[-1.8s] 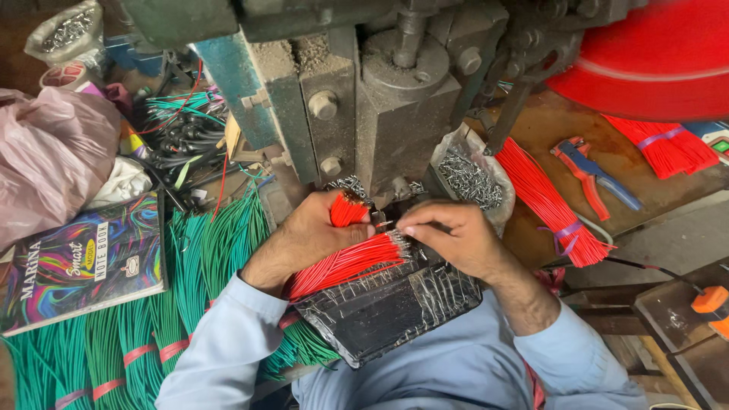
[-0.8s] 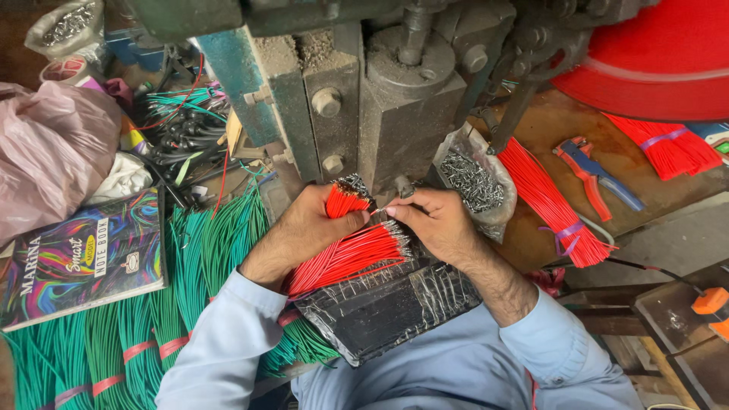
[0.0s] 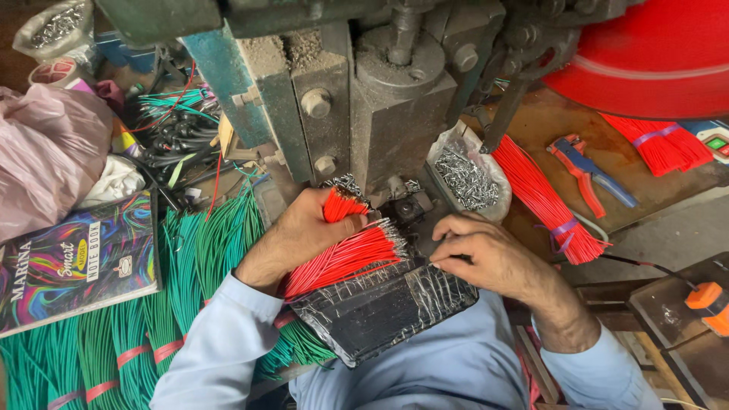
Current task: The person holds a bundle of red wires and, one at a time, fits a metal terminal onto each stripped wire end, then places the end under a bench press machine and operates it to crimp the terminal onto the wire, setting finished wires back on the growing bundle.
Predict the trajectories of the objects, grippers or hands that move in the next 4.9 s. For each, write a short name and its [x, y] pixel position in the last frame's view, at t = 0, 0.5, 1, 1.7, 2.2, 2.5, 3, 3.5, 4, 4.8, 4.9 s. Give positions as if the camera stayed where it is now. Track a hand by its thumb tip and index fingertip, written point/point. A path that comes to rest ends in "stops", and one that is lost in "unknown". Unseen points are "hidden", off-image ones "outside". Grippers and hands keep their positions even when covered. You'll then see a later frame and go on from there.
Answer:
right hand: [438, 264]/[435, 257] [404, 207]/[398, 198] [387, 210]/[384, 208] [443, 256]/[438, 249] [406, 206]/[398, 204] [388, 210]/[383, 208] [399, 222]/[392, 217] [471, 194]/[464, 183] [451, 233]/[444, 229] [433, 226]/[431, 219] [436, 219]/[432, 215]

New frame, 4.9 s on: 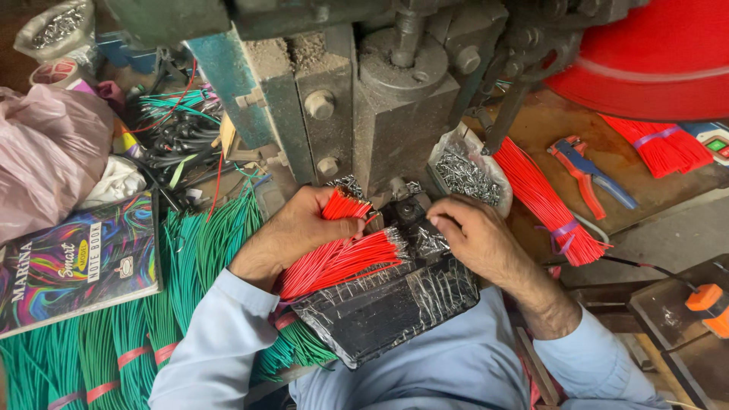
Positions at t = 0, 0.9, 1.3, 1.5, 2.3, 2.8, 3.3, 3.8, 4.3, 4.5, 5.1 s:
right hand: [437, 221]/[432, 216] [390, 212]/[385, 208] [421, 227]/[420, 221] [429, 229]/[429, 222] [389, 211]/[386, 209] [391, 216]/[386, 212] [426, 227]/[424, 222] [392, 210]/[389, 208] [391, 215]/[387, 210] [414, 228]/[406, 222] [403, 211]/[399, 207]

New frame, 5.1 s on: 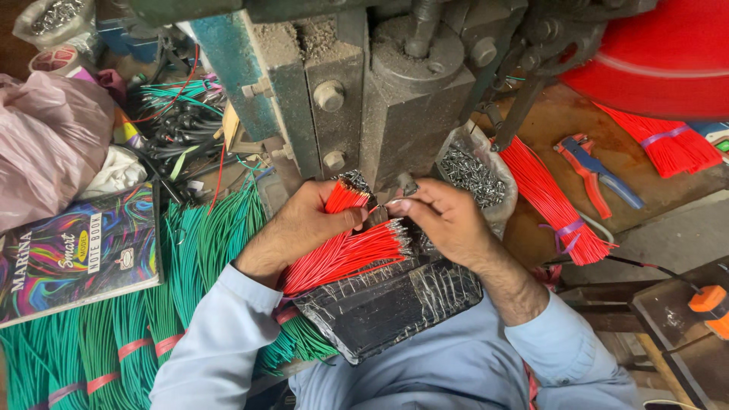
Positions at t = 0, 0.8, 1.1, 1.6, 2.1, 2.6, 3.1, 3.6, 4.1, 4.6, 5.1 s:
right hand: [406, 206]/[402, 202] [406, 219]/[398, 211] [421, 237]/[421, 227] [402, 208]/[397, 204] [394, 207]/[389, 202] [423, 248]/[423, 236] [400, 208]/[395, 204] [394, 207]/[390, 202] [432, 241]/[427, 234] [398, 207]/[393, 199] [394, 211]/[390, 206]

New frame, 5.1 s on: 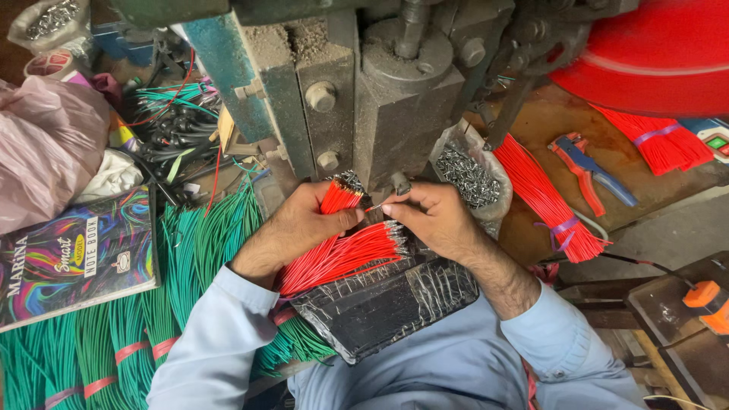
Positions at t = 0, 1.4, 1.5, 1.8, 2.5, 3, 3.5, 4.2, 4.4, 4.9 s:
right hand: [391, 211]/[386, 207] [390, 209]/[386, 206] [391, 211]/[386, 207] [442, 225]/[434, 217] [443, 230]/[445, 220] [449, 227]/[448, 213] [422, 207]/[413, 204] [393, 209]/[391, 206] [394, 212]/[388, 207] [405, 217]/[398, 206]

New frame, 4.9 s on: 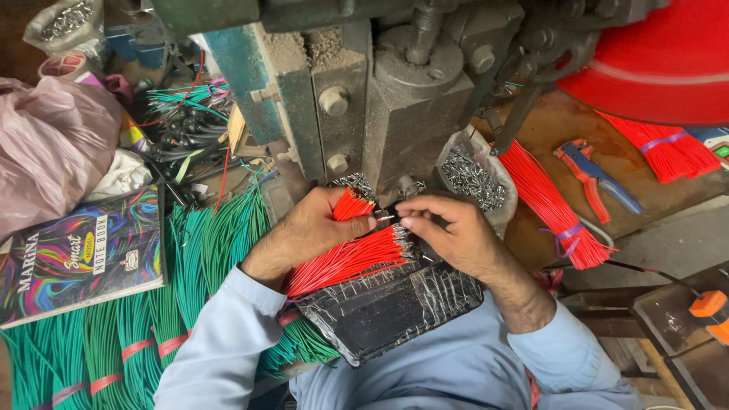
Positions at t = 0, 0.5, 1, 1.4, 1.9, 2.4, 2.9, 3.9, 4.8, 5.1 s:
right hand: [410, 220]/[403, 210] [397, 208]/[398, 210] [396, 212]/[393, 207] [442, 220]/[436, 211] [447, 236]/[450, 231] [447, 219]/[440, 210] [401, 213]/[400, 211] [440, 232]/[437, 225] [399, 212]/[401, 213] [399, 212]/[398, 213]

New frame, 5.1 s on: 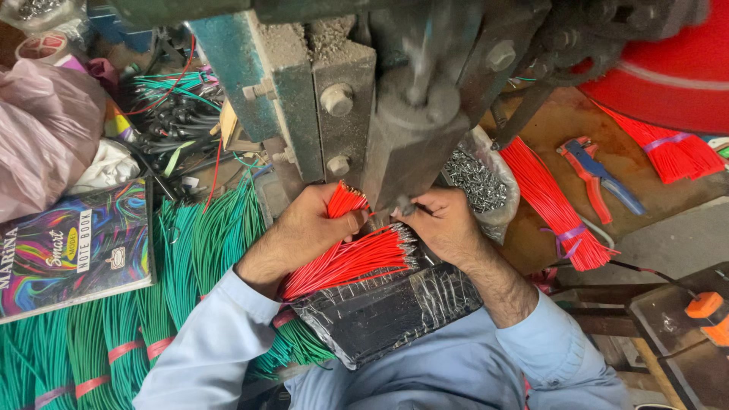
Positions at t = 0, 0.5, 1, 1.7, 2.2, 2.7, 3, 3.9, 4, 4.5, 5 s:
right hand: [397, 209]/[396, 210] [439, 244]/[437, 232] [417, 213]/[412, 208] [395, 216]/[393, 211] [434, 224]/[431, 217] [396, 210]/[398, 211] [394, 212]/[392, 209] [417, 210]/[412, 206] [402, 210]/[399, 205] [394, 213]/[394, 211] [441, 254]/[434, 245]

